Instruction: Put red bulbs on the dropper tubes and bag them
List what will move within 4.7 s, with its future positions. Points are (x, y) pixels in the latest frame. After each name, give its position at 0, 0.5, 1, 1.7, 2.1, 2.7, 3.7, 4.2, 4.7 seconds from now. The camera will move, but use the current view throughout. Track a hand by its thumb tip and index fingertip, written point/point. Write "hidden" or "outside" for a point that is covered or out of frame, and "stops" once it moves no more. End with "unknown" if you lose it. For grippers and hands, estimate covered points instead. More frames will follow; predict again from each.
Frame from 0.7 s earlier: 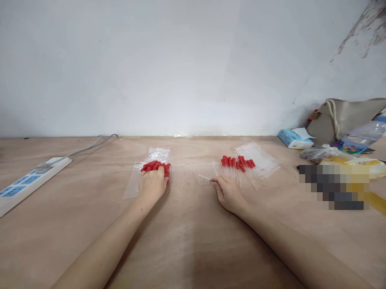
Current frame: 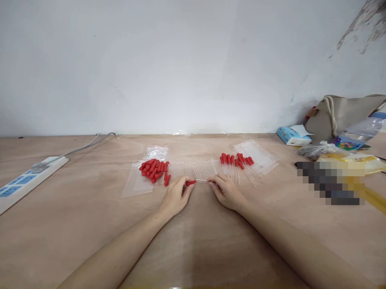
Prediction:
red rubber bulb: (191, 183) (191, 184) (194, 191) (193, 192) (211, 159) (245, 159) hidden hidden hidden
clear dropper tube: (204, 181) (203, 184) (204, 189) (202, 191) (222, 167) (251, 169) hidden hidden hidden
red rubber bulb: hidden hidden hidden hidden hidden hidden (166, 177) (176, 171) (191, 186)
clear dropper tube: hidden hidden hidden hidden hidden hidden hidden (212, 170) (203, 186)
left hand: (192, 185)/(193, 183) (193, 185)/(196, 185) (196, 191)/(199, 193) (197, 193)/(197, 195) (192, 189)/(194, 176) (193, 191)/(196, 182) (172, 180)/(165, 177) (179, 174)/(178, 174) (195, 188)/(197, 185)
right hand: (212, 184)/(206, 183) (210, 187)/(205, 185) (212, 188)/(207, 189) (207, 191)/(205, 193) (224, 170)/(224, 173) (248, 165)/(251, 168) (238, 170)/(241, 177) (218, 177)/(213, 171) (209, 188)/(203, 186)

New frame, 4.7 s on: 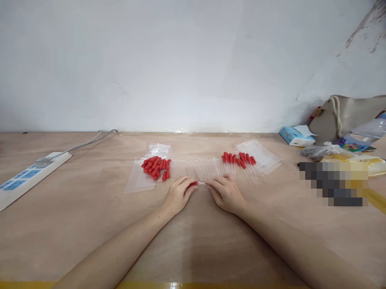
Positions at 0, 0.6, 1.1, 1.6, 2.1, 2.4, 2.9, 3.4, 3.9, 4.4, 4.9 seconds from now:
red rubber bulb: (193, 184) (195, 190) (190, 186) (190, 189) (211, 156) (239, 155) hidden hidden hidden hidden hidden
clear dropper tube: (204, 184) (203, 189) (202, 186) (202, 189) (222, 165) (245, 165) hidden hidden hidden hidden hidden
red rubber bulb: hidden hidden hidden hidden hidden hidden hidden hidden hidden (163, 173) (195, 186)
clear dropper tube: hidden hidden hidden hidden hidden hidden hidden hidden hidden (207, 189) (217, 173)
left hand: (197, 186)/(199, 183) (198, 192)/(198, 192) (195, 189)/(194, 185) (197, 191)/(195, 191) (193, 186)/(192, 171) (192, 186)/(194, 173) (192, 187)/(194, 178) (192, 186)/(193, 178) (176, 178)/(169, 171) (169, 176)/(166, 175) (187, 186)/(192, 186)
right hand: (211, 187)/(205, 184) (214, 188)/(202, 187) (209, 186)/(205, 185) (209, 188)/(205, 189) (227, 168)/(225, 170) (245, 163)/(245, 165) (240, 165)/(241, 167) (239, 168)/(240, 172) (238, 169)/(242, 177) (215, 191)/(218, 190) (219, 176)/(221, 179)

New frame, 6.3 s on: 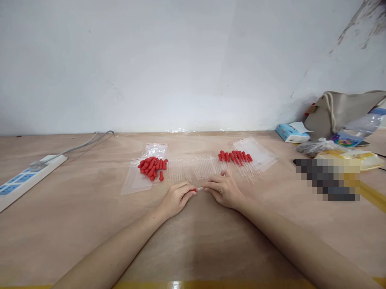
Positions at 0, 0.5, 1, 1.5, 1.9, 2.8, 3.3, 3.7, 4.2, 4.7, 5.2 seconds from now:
red rubber bulb: (194, 190) (192, 191) (193, 186) (190, 183) (238, 151) hidden hidden hidden hidden hidden hidden
clear dropper tube: (203, 189) (201, 191) (202, 185) (202, 182) (245, 160) hidden hidden hidden hidden hidden hidden
left hand: (195, 191)/(197, 192) (197, 192)/(197, 194) (194, 188)/(197, 188) (195, 191)/(194, 177) (193, 191)/(196, 180) (193, 192)/(196, 186) (193, 191)/(195, 187) (191, 188)/(193, 183) (171, 173)/(164, 169) (169, 171)/(162, 172) (164, 168)/(161, 168)
right hand: (207, 187)/(203, 188) (204, 189)/(201, 190) (210, 183)/(206, 186) (211, 180)/(206, 181) (245, 158)/(242, 158) (232, 163)/(234, 166) (232, 165)/(234, 167) (230, 167)/(232, 172) (231, 162)/(233, 169) (208, 177)/(204, 173) (208, 177)/(205, 177)

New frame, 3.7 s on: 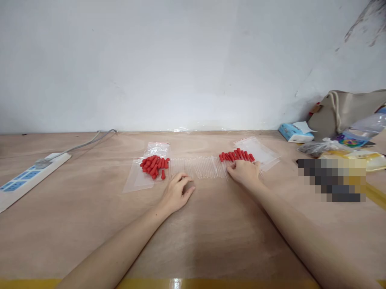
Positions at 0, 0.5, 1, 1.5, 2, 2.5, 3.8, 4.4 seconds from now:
red rubber bulb: hidden hidden (163, 168) (162, 166) (164, 166) (190, 175) (192, 184) (192, 188)
clear dropper tube: hidden hidden (203, 171) (204, 172) (204, 172) (215, 168) (204, 183) (202, 186)
left hand: (193, 187)/(195, 182) (173, 172)/(166, 167) (171, 170)/(164, 170) (166, 166)/(163, 167) (167, 166)/(166, 168) (183, 178)/(187, 176) (195, 185)/(198, 186) (197, 189)/(199, 190)
right hand: (232, 166)/(234, 172) (233, 161)/(235, 168) (210, 176)/(206, 172) (210, 177)/(207, 176) (210, 176)/(207, 176) (219, 172)/(216, 170) (210, 184)/(204, 183) (207, 187)/(205, 189)

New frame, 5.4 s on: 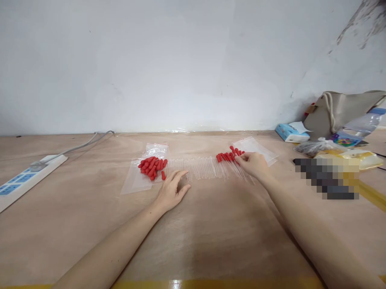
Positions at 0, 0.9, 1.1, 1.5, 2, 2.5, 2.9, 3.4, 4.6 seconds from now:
red rubber bulb: hidden hidden hidden (161, 173) (188, 179) (188, 179) (191, 187) (188, 190) (229, 155)
clear dropper tube: hidden hidden hidden (224, 154) (201, 175) (198, 180) (200, 185) (199, 188) (234, 164)
left hand: (188, 185)/(190, 172) (175, 176)/(166, 174) (170, 175)/(161, 176) (165, 173)/(157, 178) (189, 182)/(192, 175) (188, 181)/(192, 180) (192, 188)/(194, 189) (193, 190)/(193, 192) (186, 186)/(189, 179)
right hand: (235, 159)/(237, 165) (226, 165)/(230, 174) (226, 165)/(231, 175) (225, 159)/(227, 163) (208, 181)/(203, 179) (206, 184)/(201, 184) (209, 184)/(203, 184) (205, 187)/(202, 189) (226, 162)/(231, 166)

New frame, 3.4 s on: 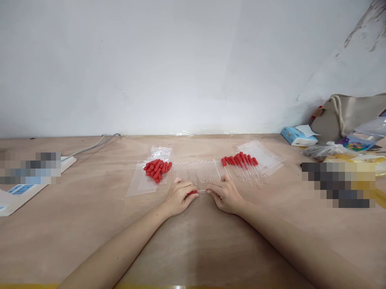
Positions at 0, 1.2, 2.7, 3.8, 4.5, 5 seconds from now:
red rubber bulb: (193, 193) (234, 158) hidden hidden hidden hidden
clear dropper tube: (203, 191) (239, 168) hidden hidden hidden hidden
red rubber bulb: hidden hidden hidden (156, 169) (162, 167) (193, 185)
clear dropper tube: hidden hidden hidden hidden (224, 167) (206, 183)
left hand: (198, 193)/(198, 195) (190, 189)/(194, 182) (190, 187)/(192, 183) (163, 169)/(157, 167) (171, 168)/(170, 171) (198, 187)/(197, 184)
right hand: (210, 190)/(207, 192) (231, 166)/(236, 170) (234, 166)/(239, 174) (228, 170)/(228, 172) (227, 171)/(223, 167) (214, 186)/(211, 185)

